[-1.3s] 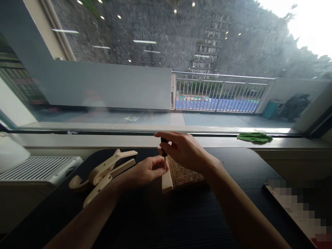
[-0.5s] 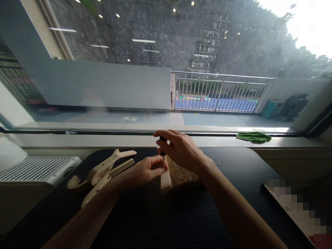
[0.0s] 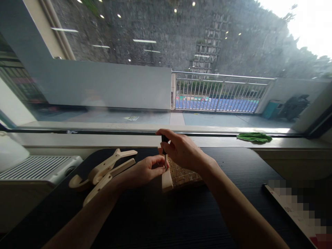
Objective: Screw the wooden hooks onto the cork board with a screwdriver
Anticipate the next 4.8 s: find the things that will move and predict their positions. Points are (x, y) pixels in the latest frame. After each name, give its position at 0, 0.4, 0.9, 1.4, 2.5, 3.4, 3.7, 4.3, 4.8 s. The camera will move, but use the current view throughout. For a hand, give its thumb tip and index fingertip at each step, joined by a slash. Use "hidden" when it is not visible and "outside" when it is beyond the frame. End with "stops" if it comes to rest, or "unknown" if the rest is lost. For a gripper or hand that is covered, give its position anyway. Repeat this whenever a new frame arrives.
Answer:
right hand: (166, 145)/(157, 136) (162, 147)/(158, 139) (165, 150)/(151, 142) (161, 147)/(155, 143) (164, 146)/(159, 142) (162, 148)/(159, 144) (168, 146)/(159, 140) (161, 148)/(161, 143) (157, 148)/(160, 143)

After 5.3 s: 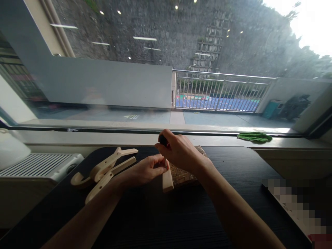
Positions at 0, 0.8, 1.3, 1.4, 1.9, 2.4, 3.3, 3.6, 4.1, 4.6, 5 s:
black-handled screwdriver: (164, 145) (165, 145) (166, 151) (164, 151) (162, 152) (162, 155) (169, 153) (167, 155) (165, 156) (172, 160) (172, 169)
wooden hook: (167, 172) (167, 171) (167, 171) (167, 171) (167, 171) (167, 171) (168, 171) (168, 171) (169, 167) (172, 176) (173, 176)
cork board: (185, 173) (185, 173) (185, 173) (185, 173) (185, 173) (185, 173) (185, 173) (185, 173) (185, 173) (181, 174) (178, 178)
left hand: (170, 168)/(170, 171) (169, 168)/(170, 171) (167, 168)/(169, 170) (167, 168)/(168, 171) (168, 169)/(170, 170) (166, 170)/(169, 171) (168, 169)/(171, 169) (166, 167)/(169, 166) (165, 155)/(162, 149) (165, 159)/(168, 154) (163, 160)/(168, 160)
right hand: (159, 146)/(161, 142) (161, 146)/(163, 144) (170, 151)/(165, 152) (167, 151)/(164, 152) (165, 155)/(168, 150) (160, 153)/(168, 148) (173, 154)/(175, 148) (173, 153)/(171, 156) (169, 154)/(169, 151) (181, 154)/(177, 157) (180, 165)/(180, 166)

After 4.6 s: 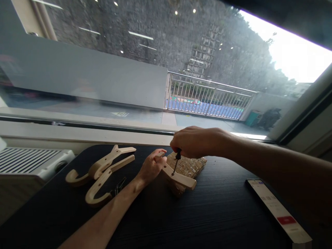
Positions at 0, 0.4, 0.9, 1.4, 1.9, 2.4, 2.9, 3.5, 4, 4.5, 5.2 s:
black-handled screwdriver: (177, 157) (179, 165) (183, 162) (191, 165) (192, 166) (194, 164) (196, 165) (192, 168) (192, 166) (195, 163) (193, 163)
wooden hook: (172, 174) (173, 174) (173, 174) (185, 178) stops
cork board: (186, 169) (183, 172) (183, 172) (170, 162) (177, 161) stops
left hand: (166, 157)/(168, 153) (164, 158)/(168, 158) (167, 164)/(168, 146) (182, 185)/(177, 187) (183, 182)/(178, 188) (185, 183)/(186, 184) stops
right hand: (185, 152)/(181, 155) (186, 161)/(186, 163) (191, 161)/(186, 161) (194, 162)/(195, 164) (194, 161)/(197, 162) (200, 160)/(200, 164) (203, 167)/(197, 164) (196, 164)/(197, 165) (199, 163)/(196, 164) (200, 173)/(195, 164) (197, 168)/(194, 164)

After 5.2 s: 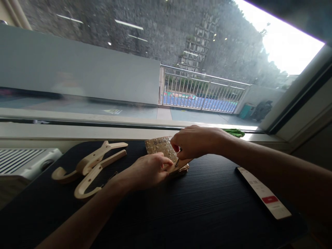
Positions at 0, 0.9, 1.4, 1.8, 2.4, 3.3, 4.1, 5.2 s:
right hand: (183, 157)/(181, 154) (185, 155)/(183, 155) (187, 153)/(180, 155) (183, 152)/(184, 154) (186, 149)/(183, 153) (189, 152)/(185, 154) (188, 151)/(184, 153) (182, 154)/(185, 155)

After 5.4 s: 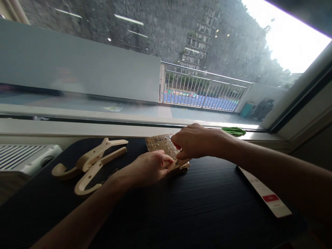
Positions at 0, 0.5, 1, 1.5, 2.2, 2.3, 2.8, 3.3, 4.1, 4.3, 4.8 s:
right hand: (181, 158)/(182, 152) (188, 153)/(185, 153) (185, 164)/(184, 155) (191, 149)/(187, 152) (190, 153)/(186, 153) (190, 152)/(185, 152) (184, 152)/(192, 155) (189, 152)/(186, 152) (188, 159)/(187, 151) (190, 153)/(186, 152) (186, 153)/(190, 154)

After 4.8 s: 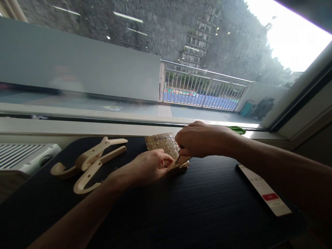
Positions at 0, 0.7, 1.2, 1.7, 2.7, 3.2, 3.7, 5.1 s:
black-handled screwdriver: (180, 154) (184, 150) (179, 153) (177, 150) (176, 150) (175, 151) stops
wooden hook: (175, 164) (175, 164) (175, 164) (171, 164) (171, 165) (167, 166) stops
left hand: (173, 170)/(176, 167) (174, 169)/(176, 166) (174, 170)/(175, 168) (167, 166)/(168, 163) (171, 166)/(168, 169) (152, 173)/(162, 155) (148, 172)/(147, 172) (151, 172)/(159, 166)
right hand: (185, 152)/(189, 153) (190, 155)/(185, 148) (181, 148)/(183, 148) (183, 148)/(176, 150) (175, 147)/(182, 147) (172, 147)/(177, 143) (172, 147)/(176, 143) (178, 150)/(177, 149)

